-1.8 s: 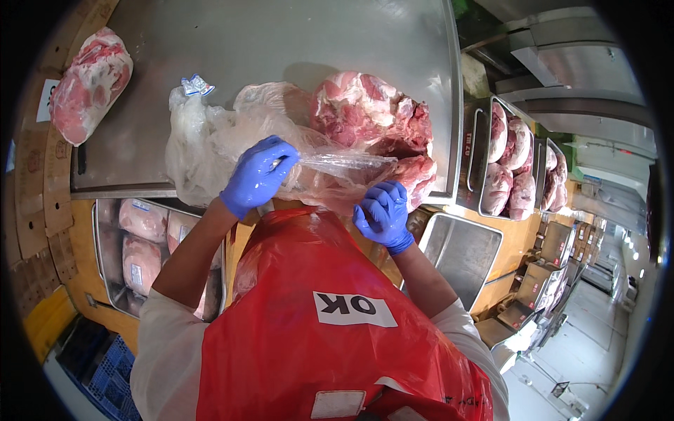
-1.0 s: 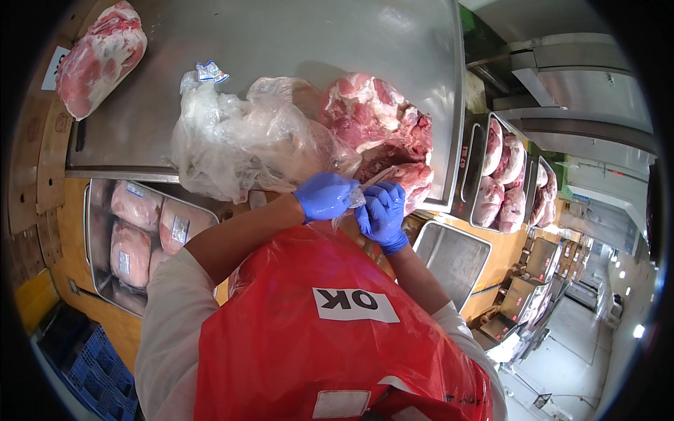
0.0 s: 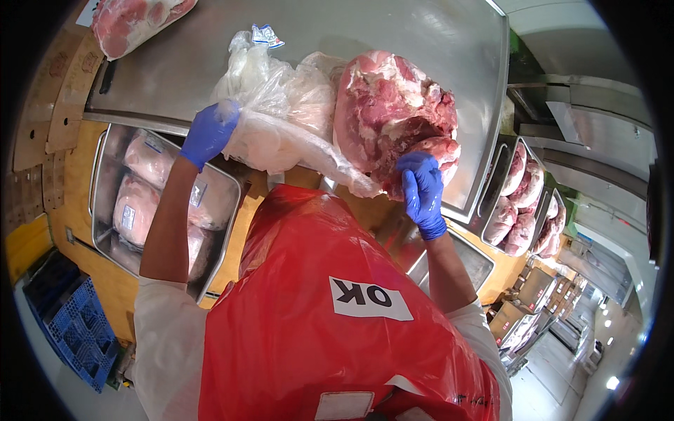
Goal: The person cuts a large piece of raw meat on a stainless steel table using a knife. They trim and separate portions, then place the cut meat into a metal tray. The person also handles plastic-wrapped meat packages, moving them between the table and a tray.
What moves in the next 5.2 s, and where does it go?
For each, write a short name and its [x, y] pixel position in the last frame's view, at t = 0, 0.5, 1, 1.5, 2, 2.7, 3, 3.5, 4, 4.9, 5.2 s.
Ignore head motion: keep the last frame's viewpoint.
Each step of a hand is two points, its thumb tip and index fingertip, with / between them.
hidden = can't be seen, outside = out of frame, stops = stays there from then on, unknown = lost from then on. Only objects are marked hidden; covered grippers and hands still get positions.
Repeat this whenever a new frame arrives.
clear plastic wrap: [282, 114] [277, 115] [258, 94] [250, 88] [241, 99] [238, 69] [235, 61] [141, 150] [254, 334] [267, 420] [256, 400]
left hand: [238, 119]/[237, 107] [307, 151]/[308, 106] [236, 55]/[229, 46] [256, 115]/[218, 72] [223, 98]/[218, 80] [268, 73]/[233, 25] [249, 55]/[219, 29] [119, 152]/[117, 146] [245, 350]/[240, 345] outside [244, 353]/[248, 353]
right hand: [400, 178]/[401, 168] [389, 184]/[417, 134] [392, 173]/[414, 133] [394, 172]/[413, 135] [394, 166]/[413, 133] [393, 166]/[412, 133] [416, 171]/[443, 144] [409, 143]/[440, 111] [271, 209]/[245, 200] [244, 287]/[230, 276] [279, 271]/[266, 260]

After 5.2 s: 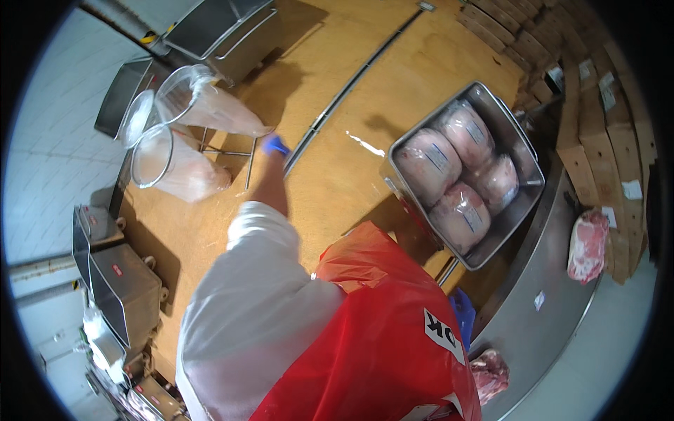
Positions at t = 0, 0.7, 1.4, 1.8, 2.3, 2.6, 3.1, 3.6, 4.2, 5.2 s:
large raw pork leg: [489, 375] [431, 398] [437, 378] [434, 377] [436, 378] [430, 382] [402, 372] [392, 361] [377, 374] hidden
left hand: [284, 134]/[279, 138] [449, 269]/[450, 263] [468, 376]/[472, 368] [460, 381]/[457, 379] [466, 380]/[462, 378] [469, 386]/[460, 384] [426, 387]/[423, 381] [433, 379]/[429, 374] [491, 339]/[488, 331] [469, 210]/[458, 203]
right hand: [452, 299]/[459, 290] [400, 419]/outside outside outside/[422, 416] outside/[420, 411] outside/[410, 410] [372, 384]/[379, 375] [363, 358]/[374, 351] [419, 349]/[414, 335] [409, 354]/[408, 351]

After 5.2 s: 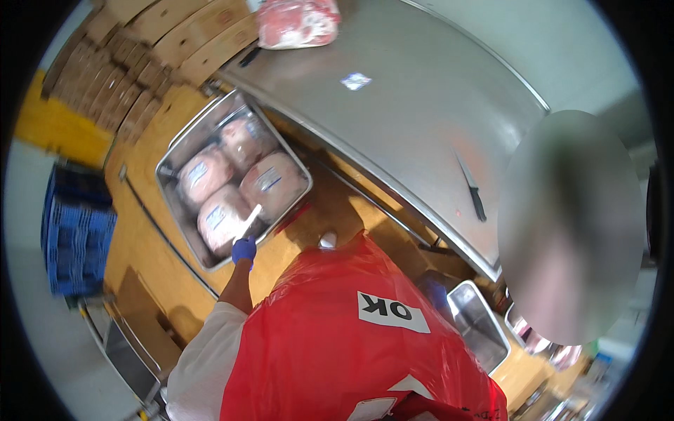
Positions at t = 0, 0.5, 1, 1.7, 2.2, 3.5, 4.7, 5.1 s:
blue and white label: [356, 81] [356, 81] [356, 81] [356, 81] [356, 81] [356, 81] [371, 83] [347, 93]
large raw pork leg: [272, 184] [272, 184] [272, 184] [272, 188] [281, 192] [226, 190] [413, 98] [409, 96]
clear plastic wrap: [272, 184] [272, 184] [272, 184] [272, 188] [281, 192] [226, 190] [413, 98] [409, 96]
blue and white label: [269, 180] [269, 180] [269, 180] [277, 183] [291, 188] [238, 205] hidden hidden
left hand: [252, 235]/[249, 243] [269, 310]/[267, 317] [220, 256]/[224, 259] [279, 229]/[286, 231] [285, 241]/[289, 235] [216, 235]/[221, 230] [370, 86]/[370, 77] [340, 96]/[340, 96]
right hand: [427, 284]/[423, 283] [390, 227]/[392, 228] [313, 203]/[318, 200] [281, 162]/[291, 151] [281, 159]/[293, 159] [255, 165]/[258, 166] [424, 167]/[444, 154] [430, 159]/[445, 150]

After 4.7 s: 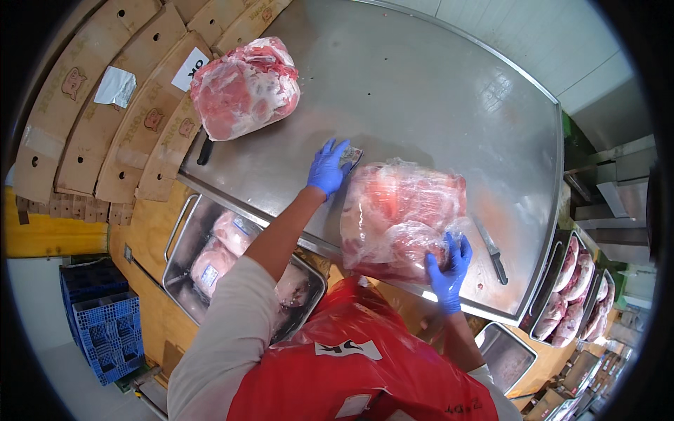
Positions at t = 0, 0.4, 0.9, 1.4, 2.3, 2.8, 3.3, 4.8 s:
blue and white label: [350, 157] [326, 170] [295, 337] [285, 412] outside outside outside hidden
large raw pork leg: [403, 219] [401, 222] [386, 241] [391, 330] [397, 338] stops
clear plastic wrap: [403, 219] [401, 222] [386, 241] [391, 330] [397, 338] stops
left hand: [350, 161]/[347, 146] [319, 177]/[319, 174] [257, 292]/[256, 286] [287, 414]/[286, 411] outside outside outside [269, 390]/[266, 387]
right hand: [428, 257]/[448, 236] [434, 248]/[449, 234] [405, 257]/[442, 235] [366, 303]/[384, 296] [318, 364]/[319, 355] [285, 400]/[286, 392] [327, 384]/[334, 382] [385, 385]/[394, 375]

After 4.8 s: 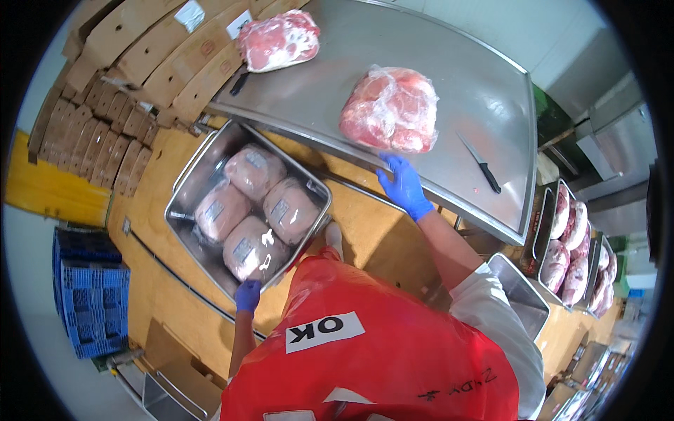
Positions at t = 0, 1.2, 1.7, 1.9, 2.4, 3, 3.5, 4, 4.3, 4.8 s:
large raw pork leg: [389, 111] [423, 123] [417, 134] [414, 137] [408, 134] [410, 140] [416, 132] [426, 121] [416, 127] [408, 135]
clear plastic wrap: [389, 111] [428, 123] [428, 134] [418, 133] [411, 135] [417, 142] [423, 134] [438, 127] [428, 135] [419, 148]
left hand: [258, 281]/[256, 284] [401, 108]/[399, 110] [402, 130]/[393, 129] [343, 84]/[340, 91] [355, 98]/[336, 97] [357, 132]/[359, 134] [363, 104]/[359, 97] [438, 145]/[432, 151] [435, 170]/[420, 167] [404, 121]/[385, 114]
right hand: [378, 173]/[382, 153] [457, 145]/[457, 142] [476, 173]/[469, 169] [474, 185]/[465, 182] [449, 126]/[461, 116] [494, 169]/[492, 172] [456, 144]/[458, 150] [433, 156]/[431, 151] [458, 117]/[463, 108] [455, 133]/[454, 138]

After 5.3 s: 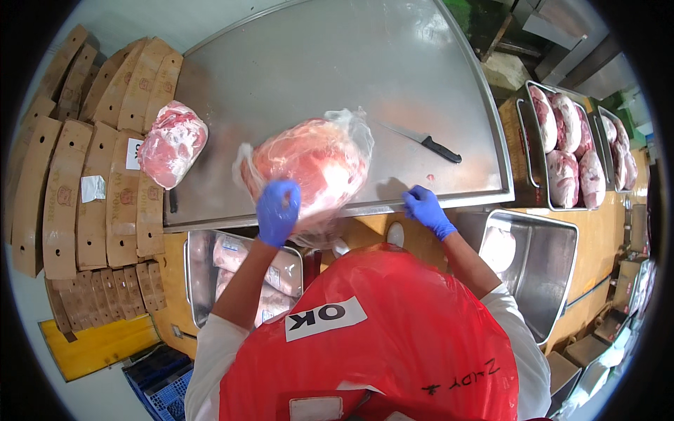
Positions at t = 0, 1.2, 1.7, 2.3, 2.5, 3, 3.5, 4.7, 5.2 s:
large raw pork leg: [305, 171] [335, 151] [340, 167] [298, 111] [287, 95] [280, 95] [287, 109] stops
clear plastic wrap: [313, 171] [321, 166] [316, 176] [279, 162] [283, 184] [308, 184] [283, 191] [309, 163] [316, 164]
blue and white label: hidden hidden hidden [288, 148] [248, 101] [246, 98] [245, 114] [283, 163] hidden
left hand: [301, 196]/[292, 183] [290, 192]/[285, 180] [310, 225]/[316, 224] [262, 191]/[271, 191] [255, 248]/[264, 248] [291, 273]/[298, 272] [275, 287]/[283, 287] [285, 168]/[271, 163] [293, 164]/[299, 165]
right hand: [401, 197]/[407, 201] [388, 168]/[403, 163] [371, 163]/[356, 160] [334, 118]/[328, 125] [335, 159]/[337, 165] [369, 204]/[378, 209] [276, 133]/[280, 111] [323, 189]/[325, 149] [343, 148]/[347, 150]

